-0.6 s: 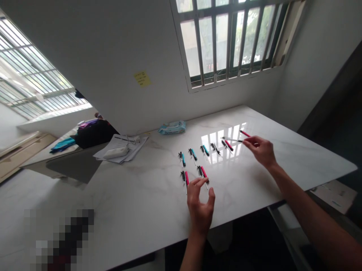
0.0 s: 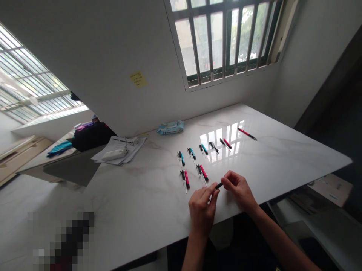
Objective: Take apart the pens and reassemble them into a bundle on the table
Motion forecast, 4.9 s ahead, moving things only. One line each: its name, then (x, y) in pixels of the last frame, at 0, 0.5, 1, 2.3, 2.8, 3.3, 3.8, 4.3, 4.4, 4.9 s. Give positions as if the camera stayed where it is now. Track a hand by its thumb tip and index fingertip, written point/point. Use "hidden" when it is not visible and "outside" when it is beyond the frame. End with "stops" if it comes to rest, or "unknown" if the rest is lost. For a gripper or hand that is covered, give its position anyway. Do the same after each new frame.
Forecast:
grey and black pen: (217, 187) (216, 190) (212, 191) (203, 188) (206, 185) (205, 186) (204, 187) stops
left hand: (217, 191)/(218, 183) (218, 190)/(221, 187) (213, 191)/(215, 192) (202, 188)/(207, 190) (204, 187)/(207, 189) unknown
right hand: (221, 181)/(226, 184) (222, 179)/(221, 176) (219, 181)/(221, 175) (209, 158)/(212, 162) unknown

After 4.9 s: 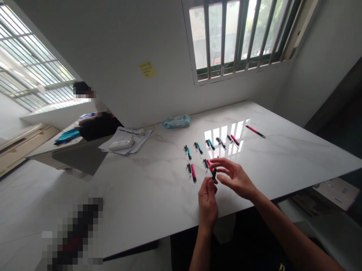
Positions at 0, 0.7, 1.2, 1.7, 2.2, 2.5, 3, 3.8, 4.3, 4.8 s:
grey and black pen: (213, 180) (213, 180) (212, 180) (212, 178) (210, 178) (213, 178) (207, 178) (215, 161) (216, 157) (218, 158)
black pen grip section: hidden hidden (214, 158) (224, 154) (220, 161) stops
thin pen refill: hidden hidden (212, 171) (213, 171) (211, 171) (214, 172) (227, 172) (227, 162) (225, 163) (224, 168)
left hand: (211, 180)/(217, 186) (210, 180)/(216, 186) (209, 179)/(215, 182) (210, 180)/(215, 181) (210, 179)/(214, 180) (213, 180)/(216, 182) (219, 171)/(215, 172) (217, 162)/(218, 160) (216, 160)/(215, 155) (215, 162)/(218, 153)
right hand: (216, 175)/(210, 163) (214, 175)/(211, 161) (215, 159)/(213, 146) (222, 157)/(220, 154) (219, 160)/(217, 160) (213, 179)/(209, 178) (225, 165)/(221, 167) (226, 161)/(226, 157) (227, 161)/(225, 162) (227, 163)/(223, 162)

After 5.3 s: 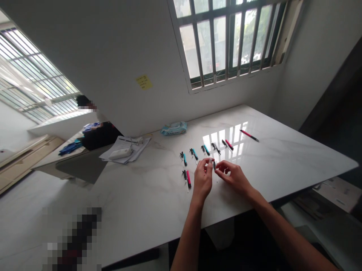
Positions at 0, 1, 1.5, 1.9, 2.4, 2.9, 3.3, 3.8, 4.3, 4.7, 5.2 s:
grey and black pen: (210, 163) (220, 171) (226, 169) (220, 169) (219, 168) (219, 168) (218, 168) stops
red and black pen: (249, 135) (249, 135) (249, 135) (249, 135) (249, 135) (249, 135) (249, 135) (249, 135) (249, 135) (250, 132) (217, 181)
left hand: (211, 163)/(214, 160) (217, 179)/(216, 175) (212, 176)/(214, 175) (212, 171)/(216, 170) (212, 170)/(215, 169) (216, 177)/(216, 173) (220, 183)/(220, 181) (218, 180)/(214, 174) (217, 183)/(214, 176) (214, 188)/(215, 185) (222, 189)/(222, 180)
right hand: (216, 171)/(216, 170) (225, 166)/(222, 160) (228, 169)/(225, 166) (225, 176)/(222, 174) (221, 169)/(218, 166) (222, 168)/(218, 166) (221, 170)/(217, 168) (221, 169)/(218, 167) (238, 149)/(237, 145) (258, 135)/(260, 135) (227, 174)/(232, 185)

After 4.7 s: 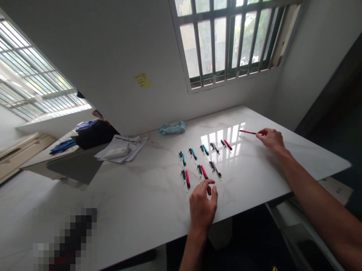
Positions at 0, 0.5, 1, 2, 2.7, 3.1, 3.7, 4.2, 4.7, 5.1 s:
red and black pen: (249, 132) (218, 180) (215, 187) (209, 194) (211, 189) (211, 190) (207, 191) (206, 191) (206, 193) (208, 193)
left hand: (214, 188)/(215, 184) (223, 188)/(222, 180) (218, 188)/(220, 184) (209, 186)/(213, 185) (215, 189)/(218, 194) (214, 190)/(219, 198) (210, 187)/(216, 194) (210, 187)/(215, 192) stops
right hand: (257, 136)/(259, 135) (227, 174)/(232, 185) (220, 180)/(224, 185) (223, 158)/(223, 155) (218, 186)/(228, 181) (210, 185)/(220, 189) (210, 185)/(206, 172) (211, 182)/(208, 165) (210, 183)/(206, 167) (213, 174)/(211, 158)

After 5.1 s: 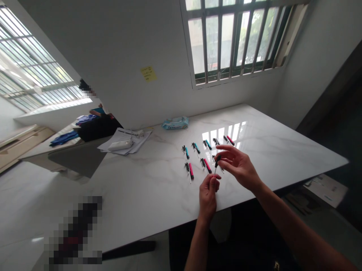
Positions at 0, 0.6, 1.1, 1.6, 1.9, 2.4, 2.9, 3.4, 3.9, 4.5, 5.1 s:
red and black pen: (214, 178) (214, 181) (223, 180) (221, 179) (222, 181) (214, 181) (220, 178) (220, 178) (212, 178) (208, 178) (208, 174)
black pen grip section: (217, 161) (242, 155) (292, 146) (290, 159) (268, 165) (235, 169) (243, 158) (232, 151) (228, 154) stops
thin pen refill: (215, 171) (225, 177) (229, 175) (228, 175) (229, 178) (218, 172) (222, 173) (221, 175) (213, 174) (207, 178) (233, 159)
left hand: (214, 176)/(220, 180) (216, 176)/(219, 180) (229, 182)/(229, 176) (225, 179)/(225, 173) (219, 180)/(223, 181) (213, 176)/(216, 175) (220, 177)/(222, 173) (220, 175)/(223, 174) (219, 171)/(220, 172) (214, 171)/(214, 170) (212, 177)/(212, 166)
right hand: (218, 162)/(217, 148) (240, 153)/(243, 149) (290, 146)/(286, 145) (279, 160)/(279, 161) (257, 165)/(257, 167) (229, 172)/(224, 168) (242, 160)/(238, 158) (230, 152)/(228, 151) (222, 170)/(221, 169) (219, 177)/(216, 175) (239, 164)/(238, 166)

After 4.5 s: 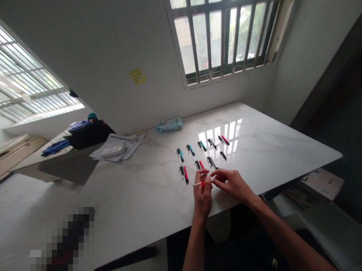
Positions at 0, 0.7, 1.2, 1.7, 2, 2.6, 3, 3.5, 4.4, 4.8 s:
red and black pen: (203, 183) (202, 179) (207, 177) (205, 177) (207, 177) (208, 179) (217, 169) (237, 152) (229, 155) (229, 155)
thin pen refill: (203, 182) (228, 160) (232, 160) (229, 160) (230, 160) stops
left hand: (208, 175)/(209, 174) (206, 181)/(206, 170) (207, 180)/(212, 172) (206, 178)/(209, 171) (208, 178)/(208, 175) (204, 177)/(200, 175) (215, 174)/(212, 174) (211, 164)/(208, 164) (190, 143)/(194, 139) (201, 148)/(208, 145)
right hand: (213, 180)/(211, 179) (234, 166)/(234, 168) (237, 163)/(238, 167) (224, 157)/(225, 157) (220, 152)/(221, 154) (215, 184)/(214, 181) (222, 162)/(221, 161) (240, 155)/(239, 153) (237, 159)/(234, 159) (208, 160)/(206, 158)

